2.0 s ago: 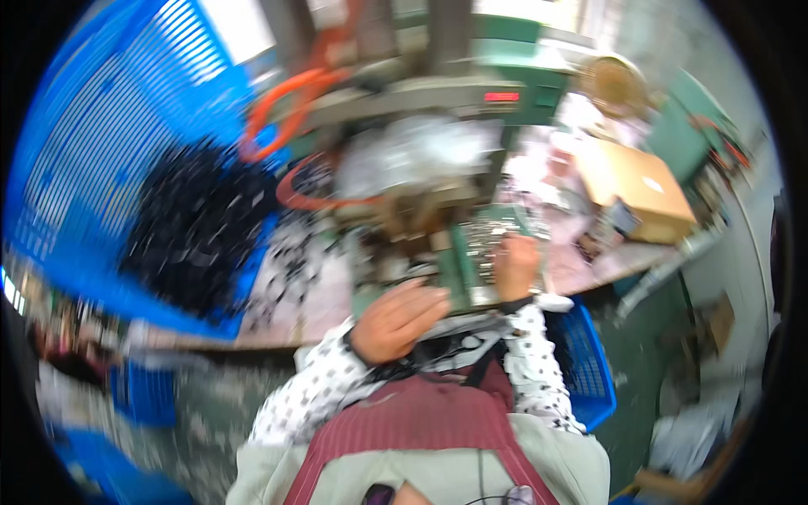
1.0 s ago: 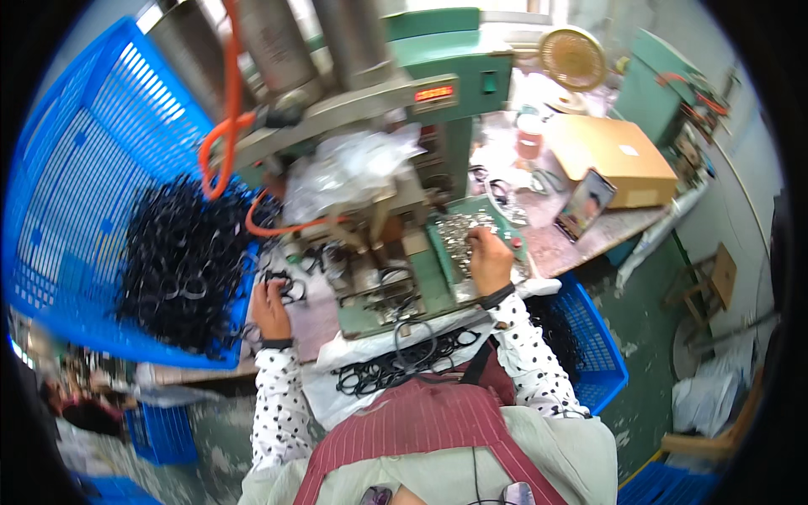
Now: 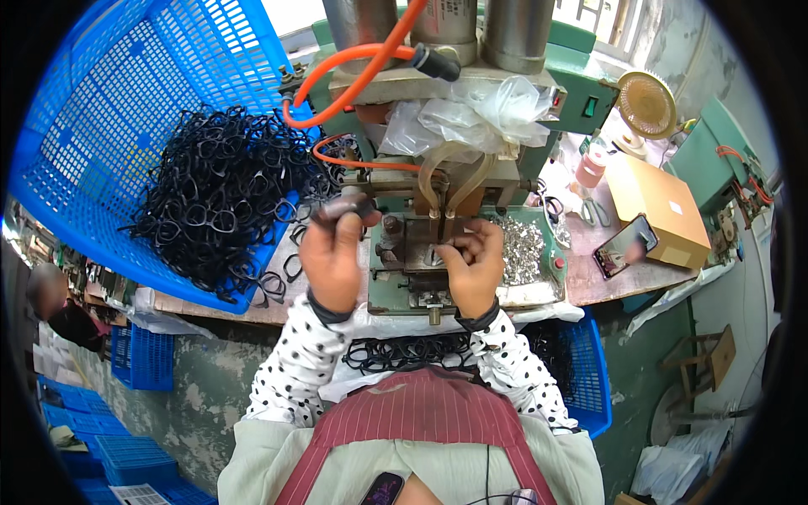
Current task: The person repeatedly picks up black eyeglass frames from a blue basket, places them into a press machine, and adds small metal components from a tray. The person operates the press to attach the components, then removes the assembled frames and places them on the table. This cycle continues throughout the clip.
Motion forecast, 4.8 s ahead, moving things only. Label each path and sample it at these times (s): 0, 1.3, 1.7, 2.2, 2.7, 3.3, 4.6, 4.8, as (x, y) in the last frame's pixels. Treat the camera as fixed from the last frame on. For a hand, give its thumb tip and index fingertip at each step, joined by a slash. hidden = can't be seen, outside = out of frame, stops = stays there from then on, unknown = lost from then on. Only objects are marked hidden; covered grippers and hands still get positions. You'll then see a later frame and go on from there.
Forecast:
black eyeglass frame: (345, 208) (458, 301) (458, 301) (458, 301) hidden hidden hidden hidden
black eyeglass frame: hidden hidden (304, 219) (331, 237) (357, 241) (440, 308) (442, 317) (442, 317)
left hand: (354, 219)/(360, 201) (326, 230)/(329, 217) (311, 230)/(313, 227) (327, 235)/(325, 237) (362, 234)/(361, 223) (439, 312)/(456, 298) (325, 262)/(322, 257) (326, 250)/(317, 249)
right hand: (444, 247)/(465, 227) (531, 247)/(535, 245) (533, 248)/(534, 246) (472, 250)/(470, 240) (439, 246)/(459, 219) (458, 243)/(477, 212) (532, 243)/(534, 238) (531, 244)/(533, 241)

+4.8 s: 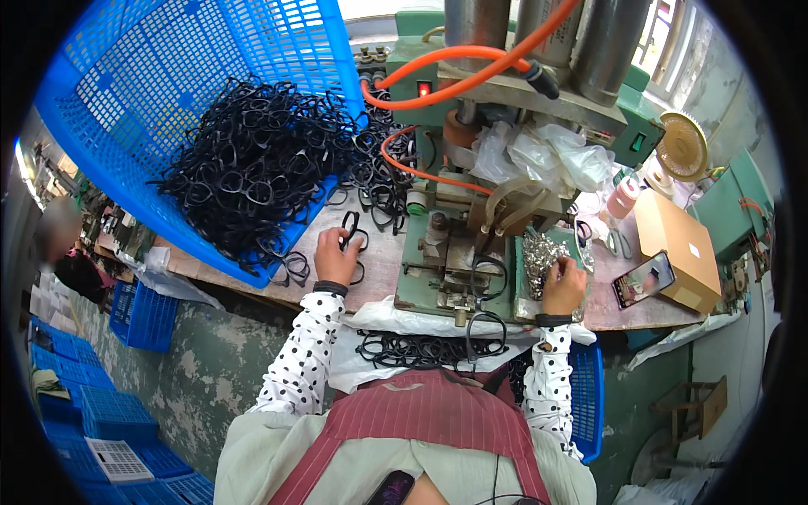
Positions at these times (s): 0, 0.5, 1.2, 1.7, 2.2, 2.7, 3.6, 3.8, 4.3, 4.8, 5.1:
black eyeglass frame: (347, 234) (490, 277) (497, 301) (489, 303) (486, 310) (486, 310) (486, 310) (486, 310) (486, 310) (486, 310) hidden
black eyeglass frame: (357, 258) (357, 258) (357, 258) (357, 258) (357, 258) (374, 266) (430, 194) stops
left hand: (358, 240)/(348, 237) (470, 307)/(495, 296) (474, 325)/(506, 313) (472, 321)/(501, 310) (339, 290)/(343, 283) (373, 256)/(368, 257) (417, 204)/(421, 191) (421, 205)/(424, 193) (421, 207)/(425, 193) (421, 205)/(421, 194) (419, 209)/(417, 196)
right hand: (556, 264)/(559, 261) (508, 262)/(510, 251) (549, 259)/(563, 248) (555, 272)/(559, 275) (553, 272)/(556, 272) (549, 262)/(550, 259) (507, 252)/(517, 242) (537, 269)/(546, 258) (557, 265)/(560, 259) (531, 249)/(531, 241) (491, 256)/(508, 242)

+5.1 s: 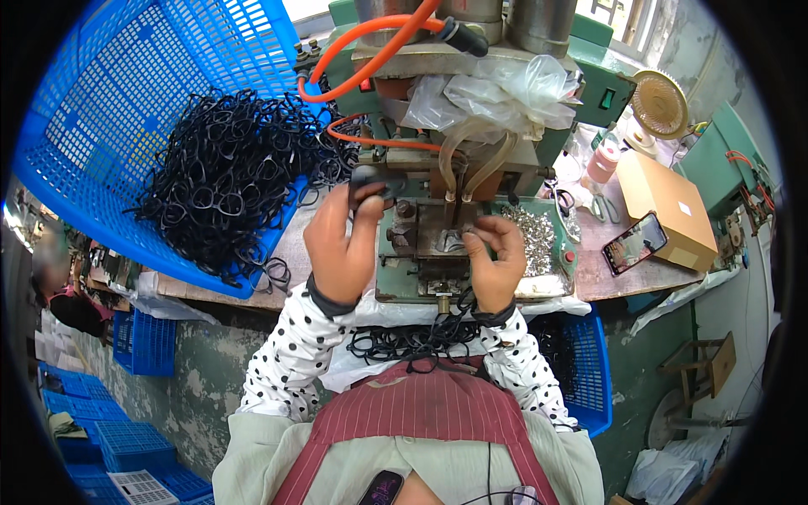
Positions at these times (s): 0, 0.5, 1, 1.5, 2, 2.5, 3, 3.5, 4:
black eyeglass frame: (376, 184) (378, 182) (463, 282) (464, 286) (463, 292) (463, 292) (463, 292) hidden hidden
bunch of black eyeglass frames: hidden (339, 173) (339, 173) (339, 173) (335, 156) (327, 201) (335, 228) stops
black eyeglass frame: hidden hidden hidden hidden hidden hidden (322, 203) (381, 190) (465, 280)
left hand: (376, 200)/(374, 186) (379, 194)/(379, 181) (456, 303)/(478, 290) (459, 302)/(481, 287) (357, 168)/(348, 153) (360, 236)/(355, 194) (336, 214)/(322, 226) (380, 203)/(381, 192) (449, 300)/(480, 286)
right hand: (465, 237)/(482, 221) (451, 233)/(472, 213) (518, 220)/(531, 204) (532, 246)/(536, 245) (551, 249)/(554, 247) (546, 245)/(546, 242) (501, 234)/(503, 220) (453, 231)/(479, 202) (536, 234)/(550, 220)

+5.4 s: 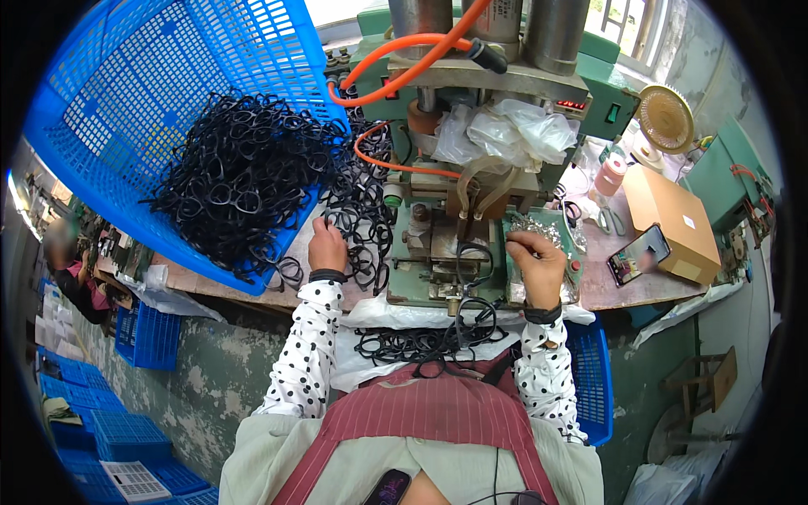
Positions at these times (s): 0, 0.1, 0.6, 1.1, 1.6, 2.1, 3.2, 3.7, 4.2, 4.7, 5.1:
black eyeglass frame: (336, 223) (338, 223) (413, 258) (376, 178) (415, 234) (473, 291) (475, 292) (475, 292) hidden hidden hidden
black eyeglass frame: hidden hidden hidden hidden hidden hidden hidden (343, 216) (402, 191) (434, 276) (473, 292)
left hand: (331, 226)/(328, 221) (334, 218)/(334, 213) (410, 256)/(417, 238) (385, 188)/(394, 177) (418, 241)/(429, 219) (464, 303)/(492, 287) (336, 239)/(332, 241) (351, 225)/(350, 218) (397, 200)/(404, 191) (434, 276)/(452, 258) (460, 303)/(491, 291)
right hand: (511, 247)/(511, 235) (499, 250)/(498, 237) (476, 235)/(495, 216) (466, 237)/(490, 208) (467, 235)/(494, 204) (553, 265)/(562, 264) (549, 252)/(551, 250) (498, 243)/(502, 233) (467, 237)/(490, 220) (469, 231)/(493, 211) (542, 256)/(551, 249)

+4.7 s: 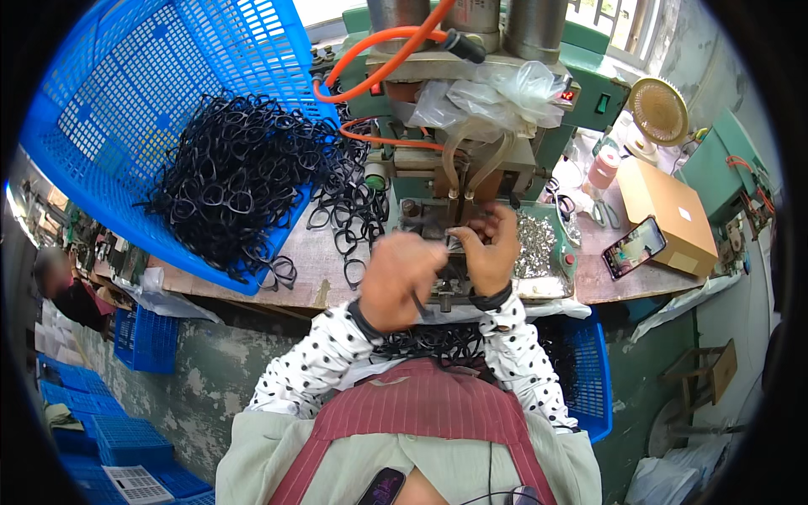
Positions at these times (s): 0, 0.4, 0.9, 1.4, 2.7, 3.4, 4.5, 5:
black eyeglass frame: (423, 271) (463, 287) (463, 287) (463, 287) (463, 287) hidden hidden hidden
black eyeglass frame: hidden hidden hidden (340, 200) (387, 188) (469, 287) stops
black eyeglass frame: hidden hidden hidden hidden hidden (370, 262) (373, 262) (369, 215)
left hand: (423, 272)/(439, 253) (451, 299)/(481, 285) (401, 239)/(394, 223) (354, 204)/(347, 209) (377, 196)/(383, 191) (454, 299)/(483, 285) (376, 282)/(366, 280) (369, 214)/(364, 211)
right hand: (459, 226)/(482, 205) (535, 250)/(544, 243) (538, 242)/(542, 240) (538, 241)/(540, 236) (452, 232)/(482, 201) (536, 220)/(552, 204) (548, 249)/(548, 244) (510, 233)/(513, 227)

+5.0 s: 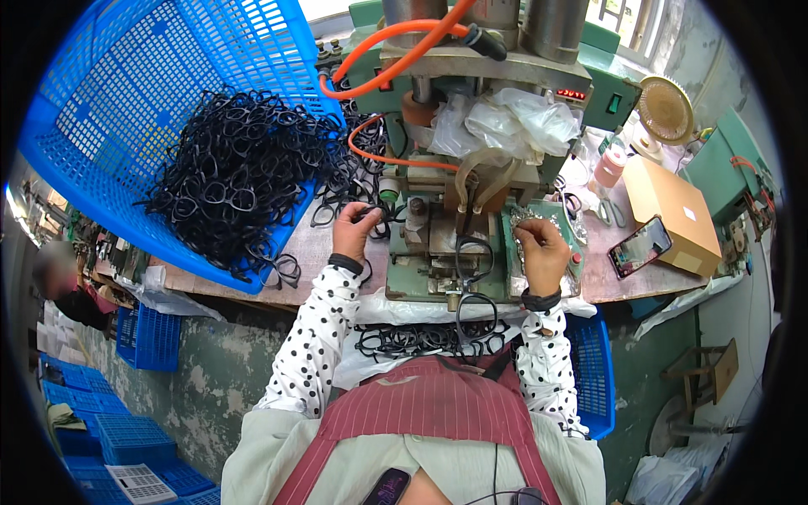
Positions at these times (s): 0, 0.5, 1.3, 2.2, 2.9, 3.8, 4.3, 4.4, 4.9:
black eyeglass frame: (376, 212) (345, 216) (399, 195) (458, 286) (458, 286) hidden hidden hidden hidden
black eyeglass frame: (357, 257) (357, 257) (357, 257) (357, 257) (338, 247) (393, 212) (385, 180) (406, 208) (475, 284)
left hand: (376, 211)/(371, 208) (354, 216)/(354, 219) (413, 220)/(418, 193) (442, 299)/(463, 284) (331, 258)/(337, 254) (391, 219)/(391, 202) (389, 195)/(389, 184) (406, 218)/(409, 202) (465, 297)/(492, 286)
right hand: (518, 232)/(522, 226) (508, 237)/(507, 224) (467, 229)/(493, 205) (533, 243)/(536, 243) (541, 243)/(542, 243) (489, 235)/(493, 226) (463, 228)/(487, 217) (464, 227)/(487, 217) (541, 244)/(550, 236)

